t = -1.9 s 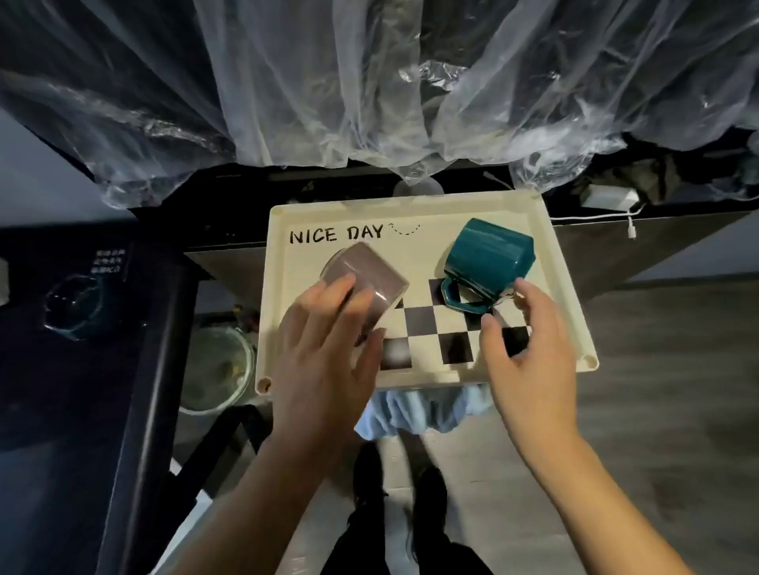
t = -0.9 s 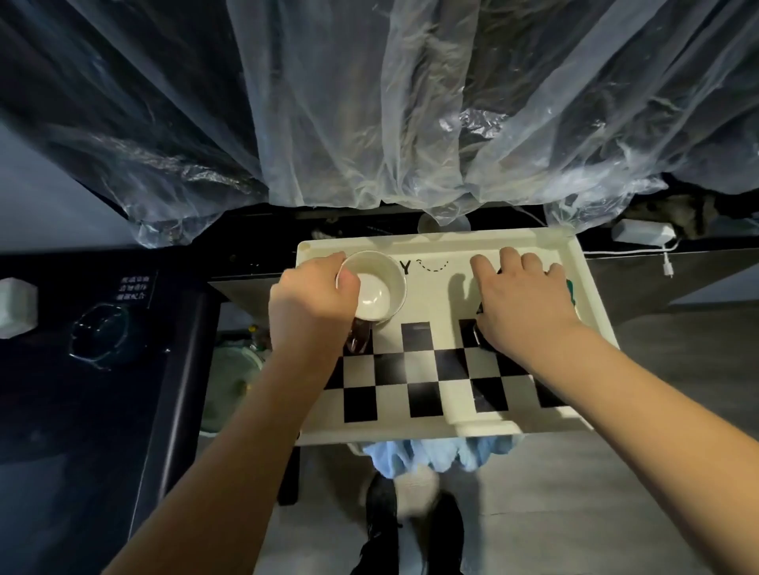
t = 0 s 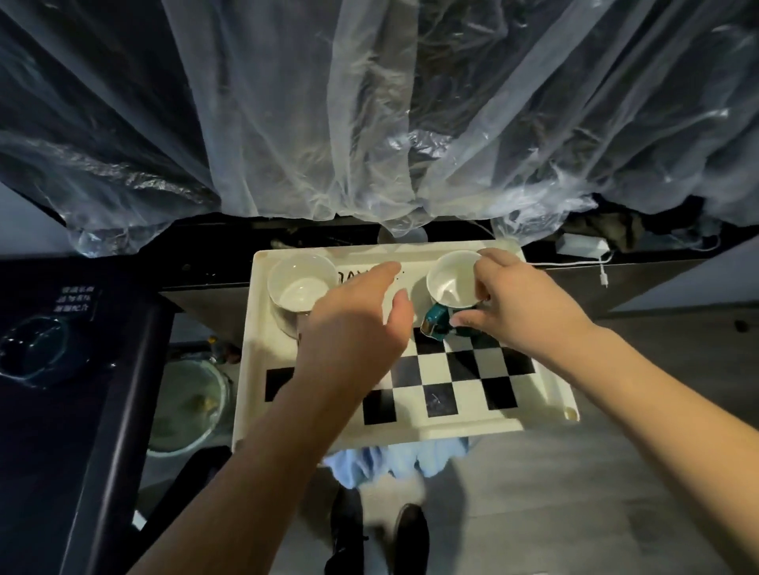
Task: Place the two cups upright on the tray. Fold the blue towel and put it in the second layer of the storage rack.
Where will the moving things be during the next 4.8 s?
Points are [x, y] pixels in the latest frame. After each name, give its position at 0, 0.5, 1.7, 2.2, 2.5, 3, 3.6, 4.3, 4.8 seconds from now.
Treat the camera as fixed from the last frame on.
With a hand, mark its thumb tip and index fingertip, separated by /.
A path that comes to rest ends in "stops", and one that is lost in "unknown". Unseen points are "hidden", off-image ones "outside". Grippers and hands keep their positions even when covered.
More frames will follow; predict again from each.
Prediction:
teal mug: [457, 292] [482, 281] [481, 308] stops
blue striped towel: [401, 459] [401, 459] [401, 459] [404, 439] [401, 458] [403, 505] [406, 484] [414, 479] [421, 490]
left hand: [399, 287]/[395, 258] [458, 262]/[441, 299] [404, 537]/[406, 475] [400, 462]/[387, 420] [398, 473]/[393, 434] [393, 499]/[386, 494] [389, 510]/[388, 496] [402, 486]/[397, 448] [379, 447]/[390, 451]
right hand: [448, 321]/[479, 293] [485, 313]/[511, 294] [492, 522]/[495, 475] [420, 466]/[426, 418] [419, 460]/[422, 442] [429, 486]/[438, 469] [416, 446]/[425, 404] [418, 428]/[419, 419] [430, 474]/[418, 442]

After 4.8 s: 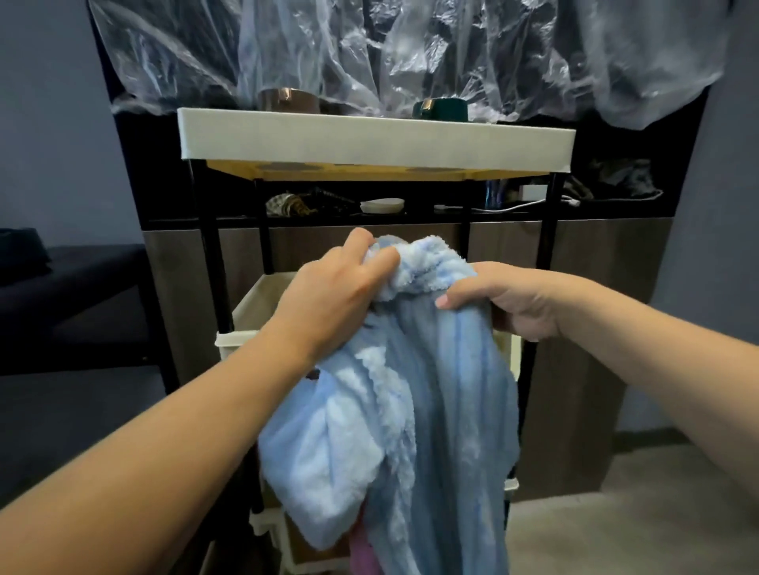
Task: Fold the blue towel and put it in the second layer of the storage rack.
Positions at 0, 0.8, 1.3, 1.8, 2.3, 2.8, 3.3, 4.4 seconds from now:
blue striped towel: [439, 385] [411, 372] [426, 395] [419, 386] [426, 361] [421, 373] [426, 370] [473, 363]
left hand: [359, 281]/[373, 266] [351, 260]/[338, 261] [362, 362]/[351, 348] [340, 290]/[335, 281] [379, 245]/[372, 263] [380, 259]/[367, 265] [402, 317]/[390, 317] [430, 330]/[429, 303]
right hand: [440, 311]/[416, 298] [412, 277]/[421, 278] [492, 312]/[486, 306] [462, 280]/[471, 287] [470, 289]/[459, 258] [413, 306]/[407, 306] [457, 266]/[433, 270] [542, 223]/[552, 236]

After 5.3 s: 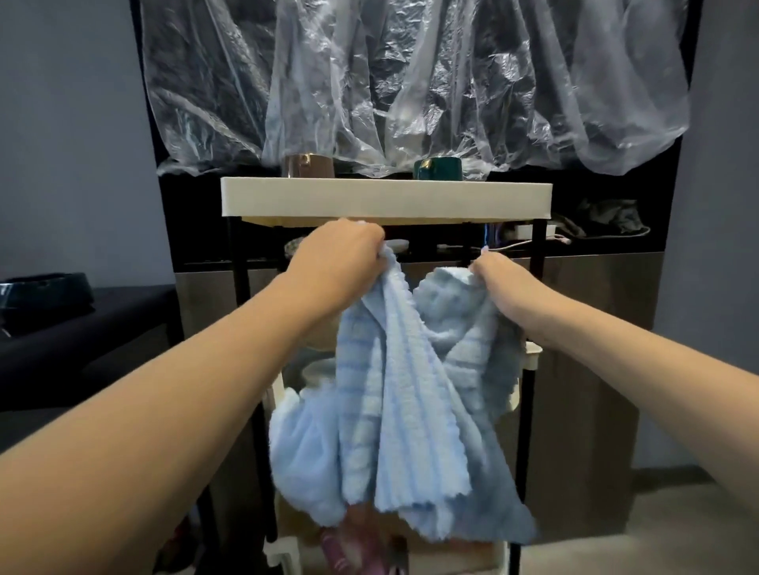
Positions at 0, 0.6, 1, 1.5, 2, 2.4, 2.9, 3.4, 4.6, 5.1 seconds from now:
blue striped towel: [427, 397] [429, 439] [434, 424] [451, 421] [442, 414] [432, 417] [437, 410] [506, 416] [458, 444] [454, 439]
left hand: [383, 250]/[367, 257] [415, 398]/[419, 390] [468, 331]/[463, 331] [478, 302]/[473, 309] [472, 277]/[467, 286] [466, 289]/[460, 299] [478, 336]/[442, 333] [522, 326]/[474, 321] [391, 302]/[352, 316] [454, 256]/[424, 286]
right hand: [470, 261]/[461, 276] [483, 321]/[491, 332] [490, 304]/[493, 306] [548, 316]/[539, 319] [507, 332]/[511, 334] [500, 360]/[497, 361] [510, 280]/[531, 298] [527, 227]/[530, 232] [554, 253]/[568, 279] [502, 267]/[507, 274]

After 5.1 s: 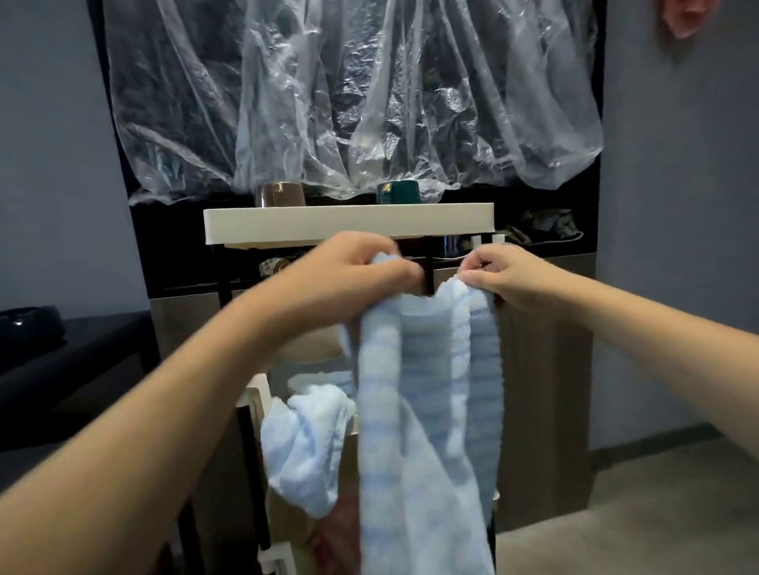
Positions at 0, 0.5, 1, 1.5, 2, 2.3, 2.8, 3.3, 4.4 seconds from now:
blue striped towel: [427, 421] [378, 427] [449, 429] [391, 401] [394, 403] [420, 388] [400, 371] [400, 352] [394, 329]
left hand: [414, 270]/[393, 295] [381, 291]/[373, 280] [402, 352]/[379, 350] [325, 317]/[336, 306] [367, 304]/[337, 283] [384, 327]/[377, 329] [356, 339]/[353, 338] [352, 350]/[351, 352] [372, 279]/[361, 280]
right hand: [457, 275]/[461, 280] [432, 297]/[415, 309] [449, 301]/[456, 304] [441, 275]/[429, 276] [401, 304]/[420, 316] [424, 290]/[431, 295] [435, 286]/[437, 276] [436, 285]/[439, 267] [401, 302]/[404, 296]

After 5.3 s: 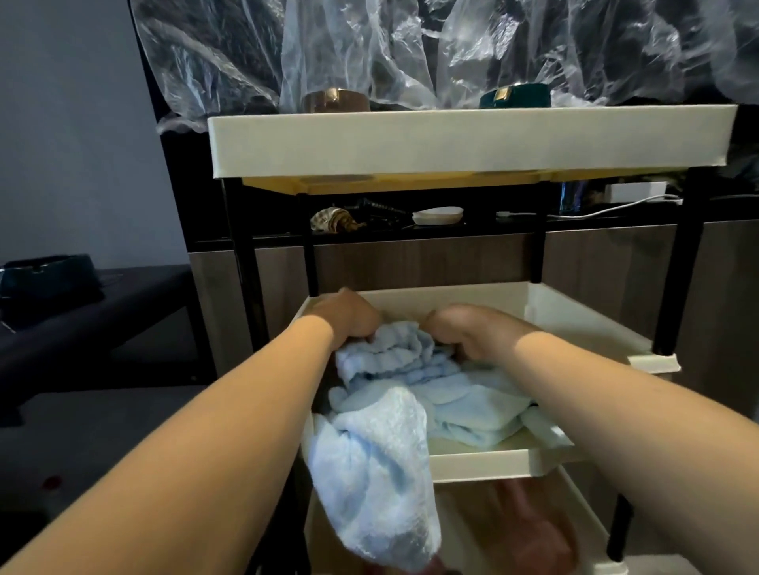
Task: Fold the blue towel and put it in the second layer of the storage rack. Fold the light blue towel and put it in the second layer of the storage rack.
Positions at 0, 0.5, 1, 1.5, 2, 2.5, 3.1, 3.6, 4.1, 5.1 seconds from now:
blue striped towel: [391, 353] [373, 349] [363, 379] stops
light blue towel with colored end stripes: [391, 433] [411, 415] [453, 380] [505, 479] [570, 513] outside outside outside outside outside
left hand: [369, 326]/[351, 302] [404, 350]/[381, 341] [456, 282]/[450, 299] [461, 326]/[467, 333] [501, 275]/[501, 299] [509, 369]/[510, 388] outside [547, 528]/[548, 501] [531, 568]/outside [595, 452]/[575, 492]
right hand: [419, 334]/[417, 344] [492, 411]/[473, 367] [511, 295]/[518, 287] [586, 321]/[555, 296] outside outside outside [681, 485]/[713, 494] [652, 471]/[654, 468] outside

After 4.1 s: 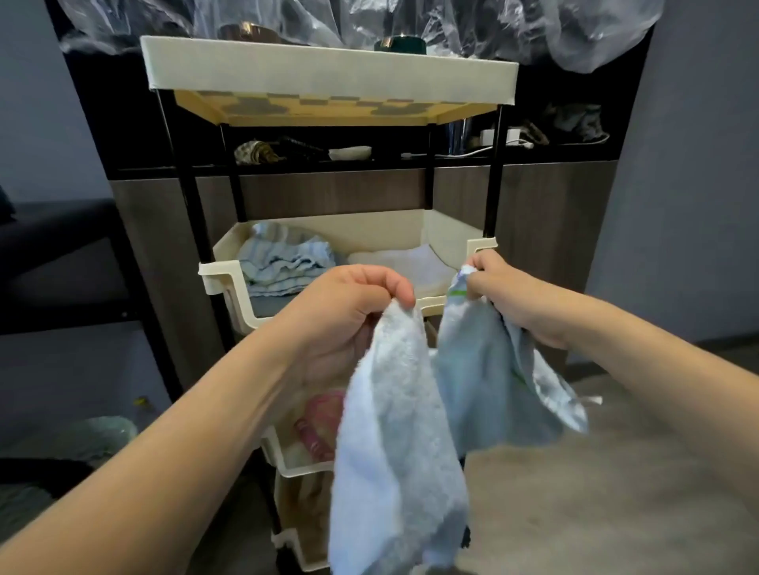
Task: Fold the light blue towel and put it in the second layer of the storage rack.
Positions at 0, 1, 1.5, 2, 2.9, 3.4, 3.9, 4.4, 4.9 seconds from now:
light blue towel with colored end stripes: [427, 421] [401, 415] [418, 401] [499, 422] [397, 354] [410, 364] [377, 336] [413, 345] [419, 319]
left hand: [383, 321]/[412, 315] [423, 267]/[415, 295] [406, 339]/[393, 355] [474, 477]/[434, 476] [378, 244]/[363, 251] [441, 231]/[375, 255] [363, 232]/[390, 233] [404, 216]/[391, 200] [393, 235]/[375, 230]
right hand: [461, 286]/[464, 287] [450, 339]/[443, 354] [479, 286]/[472, 306] [521, 219]/[509, 226] [527, 218]/[518, 228] [489, 239]/[485, 228] [461, 227]/[446, 219] [461, 218]/[441, 235] [459, 185]/[448, 203]

